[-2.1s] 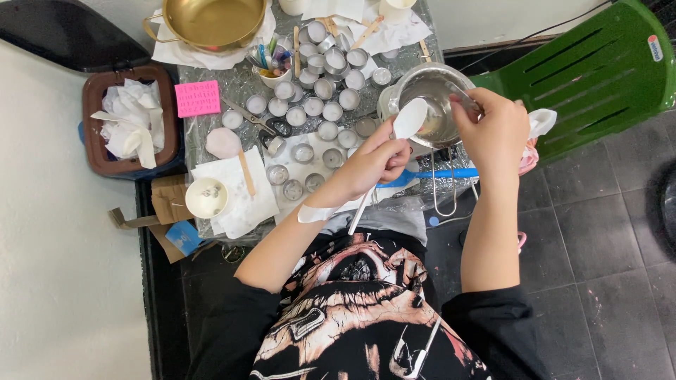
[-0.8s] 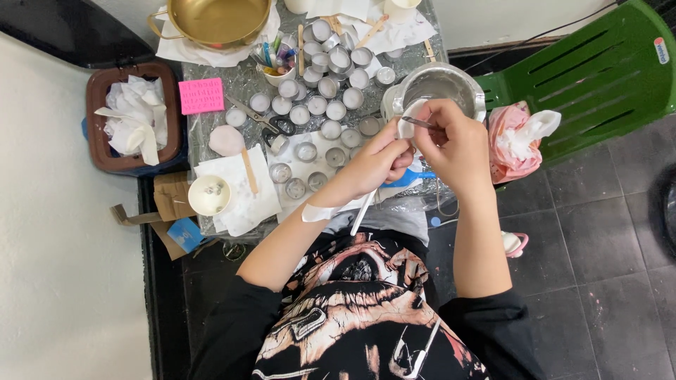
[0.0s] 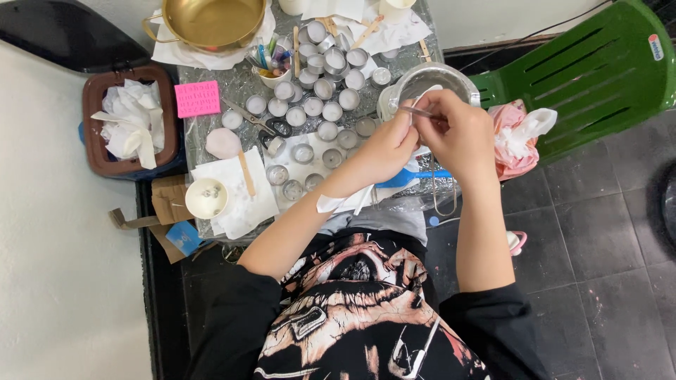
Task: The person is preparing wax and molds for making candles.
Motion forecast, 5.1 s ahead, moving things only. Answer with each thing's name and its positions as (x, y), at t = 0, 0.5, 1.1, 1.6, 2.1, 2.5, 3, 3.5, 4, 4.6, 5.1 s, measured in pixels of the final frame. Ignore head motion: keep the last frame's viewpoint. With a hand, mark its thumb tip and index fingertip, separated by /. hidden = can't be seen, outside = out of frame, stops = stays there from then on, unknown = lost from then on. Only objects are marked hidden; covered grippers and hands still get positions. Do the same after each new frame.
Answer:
white plastic spoon: (397, 139) (413, 131) (410, 128) (400, 122) (400, 119) (402, 113) (404, 114) (402, 112) (403, 113) (409, 108) (423, 104)
metal tweezers: (421, 113) (447, 105) (448, 98) (465, 92) (443, 105) (442, 110) (439, 109) (435, 111) (437, 104) (439, 102) (451, 97)
left hand: (414, 128)/(417, 109) (432, 116)/(436, 95) (432, 115)/(441, 98) (416, 107)/(430, 93) (412, 100)/(424, 97) (417, 103)/(428, 96) (421, 102)/(429, 87) (418, 108)/(423, 90) (424, 103)/(427, 86) (427, 101)/(432, 81) (442, 91)/(440, 87)
right hand: (417, 114)/(424, 107) (434, 101)/(440, 89) (438, 94)/(443, 88) (457, 94)/(464, 90) (441, 113)/(450, 104) (432, 113)/(438, 108) (441, 108)/(435, 115) (438, 114)/(431, 124) (442, 107)/(436, 118) (442, 106)/(437, 116) (456, 97)/(453, 108)

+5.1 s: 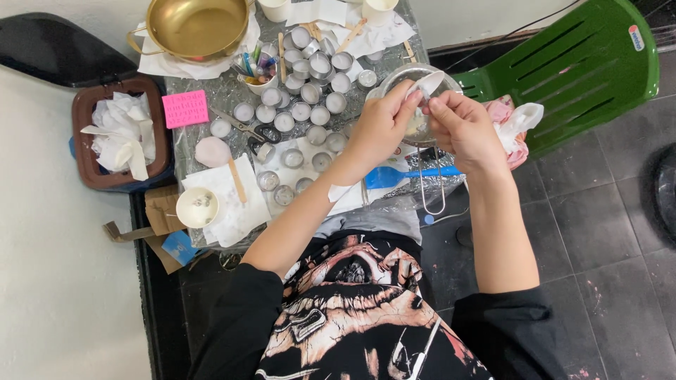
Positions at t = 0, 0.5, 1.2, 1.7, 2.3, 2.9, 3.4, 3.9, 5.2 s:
white plastic spoon: (401, 110) (392, 113) (389, 122) (389, 119) (390, 112) (381, 134) (383, 141) (381, 137) (381, 128)
metal tweezers: (429, 101) (422, 104) (422, 116) (418, 111) (422, 99) (439, 102) (424, 94) (453, 82) (413, 114)
left hand: (419, 96)/(417, 93) (411, 105)/(411, 89) (412, 117)/(412, 93) (407, 112)/(409, 90) (412, 100)/(408, 97) (398, 110)/(407, 107) (403, 118)/(412, 114) (398, 117)/(414, 114) (398, 122)/(403, 111)
right hand: (433, 101)/(432, 113) (428, 104)/(425, 118) (429, 111)/(427, 128) (420, 110)/(417, 123) (425, 101)/(421, 115) (430, 109)/(437, 111) (412, 95)/(419, 85) (439, 91)/(455, 88) (414, 115)/(408, 91)

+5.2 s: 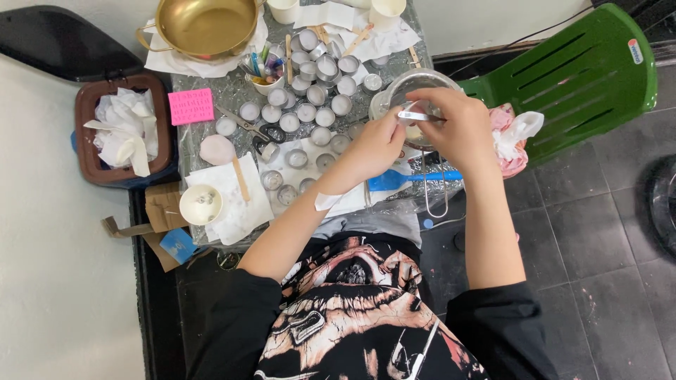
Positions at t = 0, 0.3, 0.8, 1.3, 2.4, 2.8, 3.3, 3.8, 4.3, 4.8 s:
white plastic spoon: (387, 129) (390, 129) (390, 128) (392, 130) (335, 154) (289, 189) (235, 200) (224, 202) (238, 194) (402, 184)
metal tweezers: (419, 116) (427, 117) (434, 111) (437, 109) (457, 96) (451, 99) (446, 107) (263, 182) stops
left hand: (404, 124)/(409, 113) (407, 126)/(412, 115) (405, 121)/(411, 111) (409, 123)/(413, 119) (351, 135)/(358, 126) (304, 169)/(313, 164) (225, 178)/(241, 170) (206, 186)/(210, 172) (220, 178)/(224, 164) (373, 149)/(386, 142)
right hand: (420, 117)/(415, 93) (431, 117)/(427, 86) (423, 110)/(431, 89) (425, 108)/(431, 98) (454, 103)/(448, 95) (455, 103)/(446, 88) (449, 119)/(448, 111) (271, 184)/(270, 173) (280, 180)/(269, 174) (399, 211)/(384, 204)

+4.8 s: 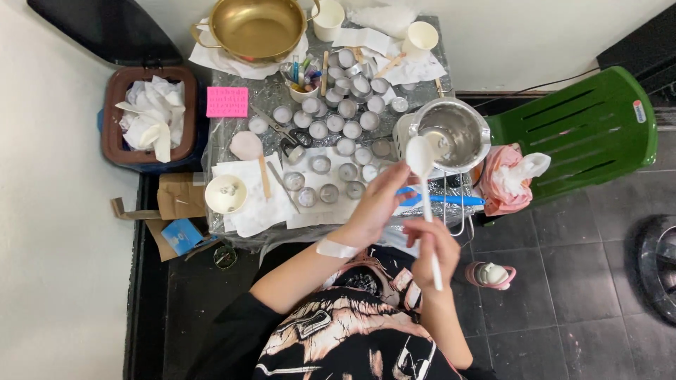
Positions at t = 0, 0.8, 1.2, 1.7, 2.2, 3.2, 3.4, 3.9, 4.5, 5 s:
white plastic spoon: (427, 206) (513, 191) (483, 166) (488, 183) (477, 182) (382, 179) (379, 181) (378, 179) (407, 180) (418, 191)
steel melting pot with wire handle: (448, 136) (457, 139) (451, 157) (449, 160) (452, 166) (345, 165) (341, 166) (335, 164) (313, 160) (314, 159)
left hand: (401, 170)/(413, 165) (437, 193)/(447, 190) (421, 212)/(432, 212) (420, 217)/(423, 215) (419, 220)/(420, 221) (325, 230)/(326, 227) (322, 232)/(323, 227) (318, 229)/(320, 226) (307, 224)/(307, 222) (307, 223)/(308, 221)
right hand: (424, 231)/(409, 222) (546, 204)/(526, 186) (500, 167)/(498, 166) (499, 178)/(499, 179) (494, 185)/(494, 182) (403, 175)/(399, 178) (401, 175)/(396, 177) (410, 169)/(401, 174) (435, 173)/(426, 175) (443, 187)/(435, 189)

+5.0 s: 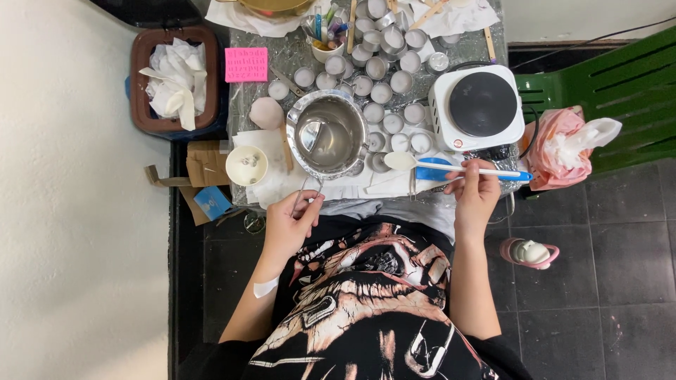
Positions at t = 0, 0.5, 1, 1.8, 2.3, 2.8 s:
white plastic spoon: (446, 167) (446, 167) (444, 169) (404, 147) (396, 146) (442, 144)
steel melting pot with wire handle: (327, 134) (327, 134) (326, 134) (342, 142) (343, 143) (327, 134)
right hand: (475, 163)/(465, 164) (466, 166)/(461, 165) (461, 169)/(459, 168) (419, 143)/(416, 145) (426, 137)/(416, 141) (474, 142)/(464, 144)

